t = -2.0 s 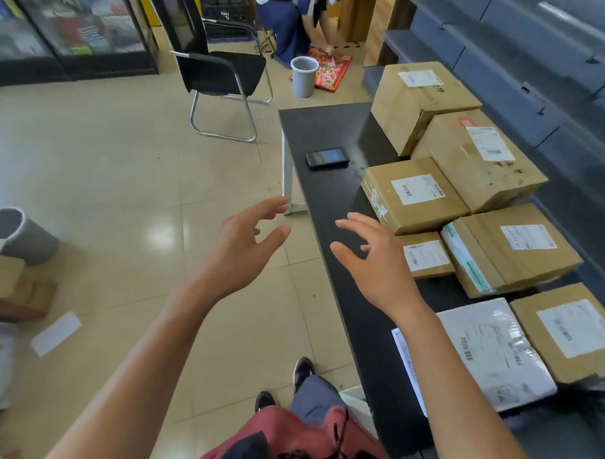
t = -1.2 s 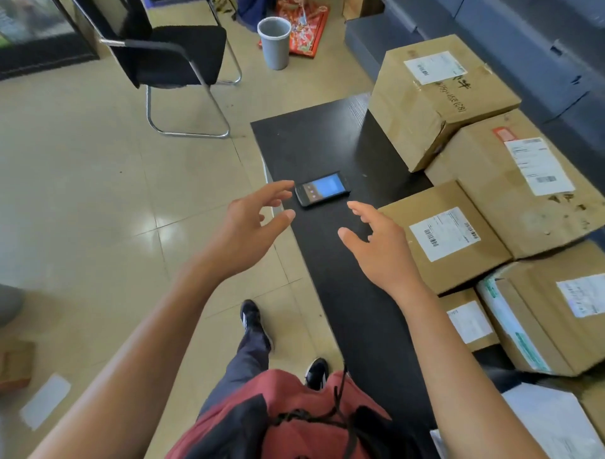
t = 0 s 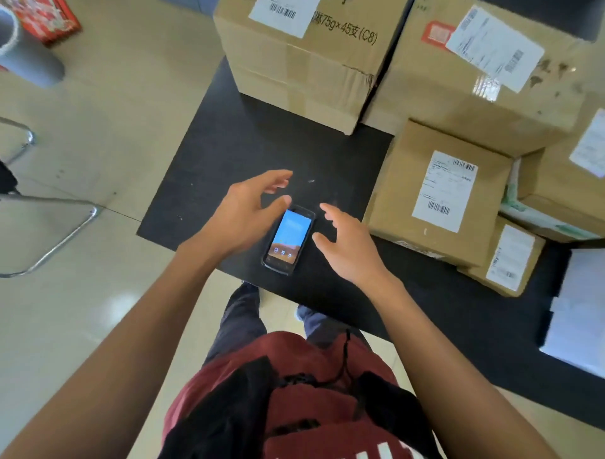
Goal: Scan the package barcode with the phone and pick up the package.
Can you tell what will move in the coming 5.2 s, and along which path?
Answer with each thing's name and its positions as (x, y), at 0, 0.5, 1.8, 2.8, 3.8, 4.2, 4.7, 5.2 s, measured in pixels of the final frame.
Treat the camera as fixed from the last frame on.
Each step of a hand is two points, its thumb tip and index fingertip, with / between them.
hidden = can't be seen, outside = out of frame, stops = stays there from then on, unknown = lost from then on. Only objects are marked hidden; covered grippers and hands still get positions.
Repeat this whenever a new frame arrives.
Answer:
black smartphone: (289, 238) (290, 238) (365, 236) (441, 286) (402, 263) (332, 235) (317, 232) (317, 235)
left hand: (285, 197)/(287, 172) (262, 194)/(273, 177) (313, 216)/(326, 204) (377, 242)/(394, 226) (364, 209)/(378, 192) (300, 192)/(312, 176) (276, 204)/(285, 188) (304, 208)/(315, 194)
right hand: (313, 233)/(321, 203) (279, 242)/(315, 234) (334, 249)/(387, 240) (414, 300)/(446, 299) (375, 284)/(426, 268) (309, 250)/(358, 235) (296, 245)/(338, 234) (300, 251)/(337, 239)

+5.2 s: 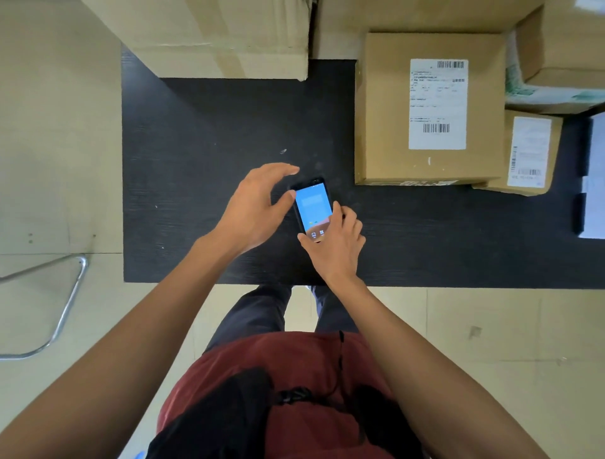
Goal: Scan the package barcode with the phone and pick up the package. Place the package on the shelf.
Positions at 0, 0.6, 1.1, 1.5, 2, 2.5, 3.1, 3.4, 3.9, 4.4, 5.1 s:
black smartphone: (314, 210) (331, 223) (331, 223) (331, 223) (331, 223) (331, 223) hidden hidden hidden hidden hidden
square flat cardboard box: (431, 109) (431, 109) (433, 110) (444, 121) (544, 139) outside outside outside outside outside outside
left hand: (289, 190)/(294, 168) (373, 180)/(380, 147) (396, 185)/(392, 120) (388, 193)/(399, 131) (444, 211)/(482, 135) outside outside outside outside outside outside
right hand: (303, 233)/(336, 205) (449, 195)/(491, 161) (448, 185)/(495, 141) (447, 202)/(503, 166) (501, 243)/(601, 229) outside outside outside outside outside outside

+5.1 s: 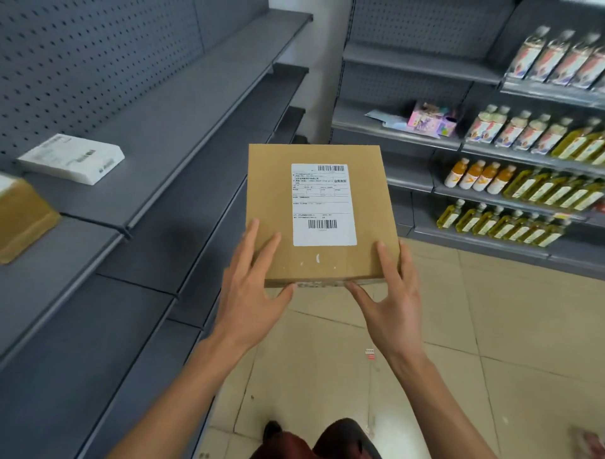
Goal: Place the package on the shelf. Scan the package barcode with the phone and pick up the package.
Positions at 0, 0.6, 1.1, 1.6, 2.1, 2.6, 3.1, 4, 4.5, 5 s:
square flat cardboard box: (321, 213) (317, 116) (257, 73) (194, 57) (180, 57) (178, 51) (181, 54) (187, 61) hidden hidden
left hand: (294, 286)/(274, 233) (302, 174)/(283, 137) (258, 130)/(234, 98) (213, 106)/(182, 80) (199, 104)/(166, 86) (197, 94)/(162, 82) (195, 101)/(162, 88) (184, 163)/(147, 162) (194, 363)/(143, 401) outside
right hand: (350, 283)/(380, 242) (339, 167)/(354, 138) (287, 122)/(294, 87) (234, 96)/(229, 67) (211, 86)/(198, 65) (207, 88)/(194, 68) (210, 84)/(195, 69) (185, 149)/(161, 147) (167, 318)/(120, 335) outside

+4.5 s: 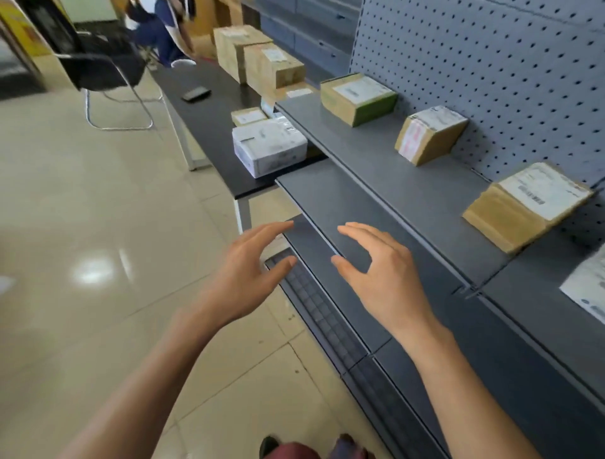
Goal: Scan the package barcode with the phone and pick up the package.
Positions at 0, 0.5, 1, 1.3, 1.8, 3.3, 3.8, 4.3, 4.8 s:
left hand: (293, 258)/(292, 224) (213, 201)/(207, 177) (175, 151)/(166, 133) (144, 125)/(136, 111) (131, 79)/(128, 70) (144, 31)/(150, 27) (172, 44)/(181, 42) (185, 55)/(194, 57) (184, 61)/(193, 64)
right hand: (336, 257)/(340, 227) (250, 195)/(250, 173) (205, 143)/(203, 128) (174, 116)/(172, 104) (163, 81)/(163, 73) (166, 52)/(176, 49) (185, 60)/(196, 58) (189, 78)/(204, 81) (186, 90)/(205, 96)

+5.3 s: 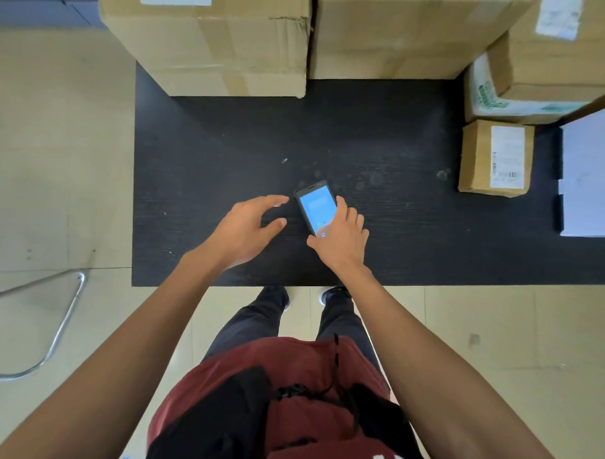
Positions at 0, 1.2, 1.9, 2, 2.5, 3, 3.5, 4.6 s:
black smartphone: (319, 210) (530, 234) (524, 232) (525, 232) (524, 231) (465, 228) (418, 221) (407, 238)
left hand: (281, 218)/(285, 196) (462, 219)/(465, 196) (461, 215)/(475, 179) (460, 215)/(474, 179) (463, 214)/(479, 178) (455, 196)/(461, 164) (414, 195)/(416, 163) (484, 183)/(494, 144)
right hand: (308, 239)/(339, 201) (524, 256)/(568, 237) (529, 249)/(567, 232) (530, 248)/(565, 231) (528, 247)/(560, 232) (465, 246)/(506, 222) (416, 236)/(455, 215) (496, 195)/(532, 169)

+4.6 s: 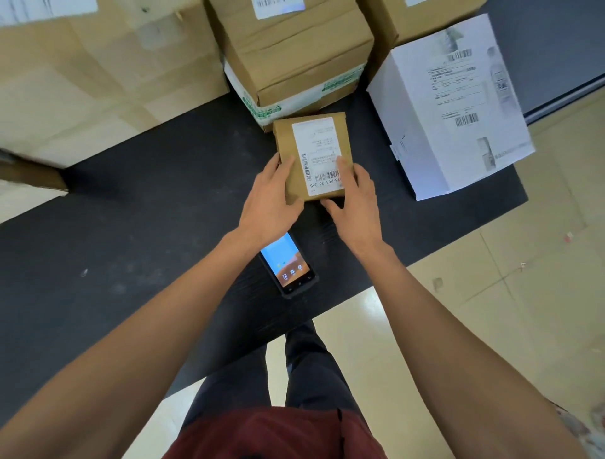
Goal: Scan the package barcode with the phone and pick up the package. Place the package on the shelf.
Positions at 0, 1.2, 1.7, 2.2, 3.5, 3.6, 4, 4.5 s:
small cardboard box: (314, 157) outside outside outside outside outside outside outside
left hand: (300, 200)/(289, 154) outside outside outside outside outside outside outside
right hand: (325, 200)/(344, 159) outside outside outside outside outside outside outside

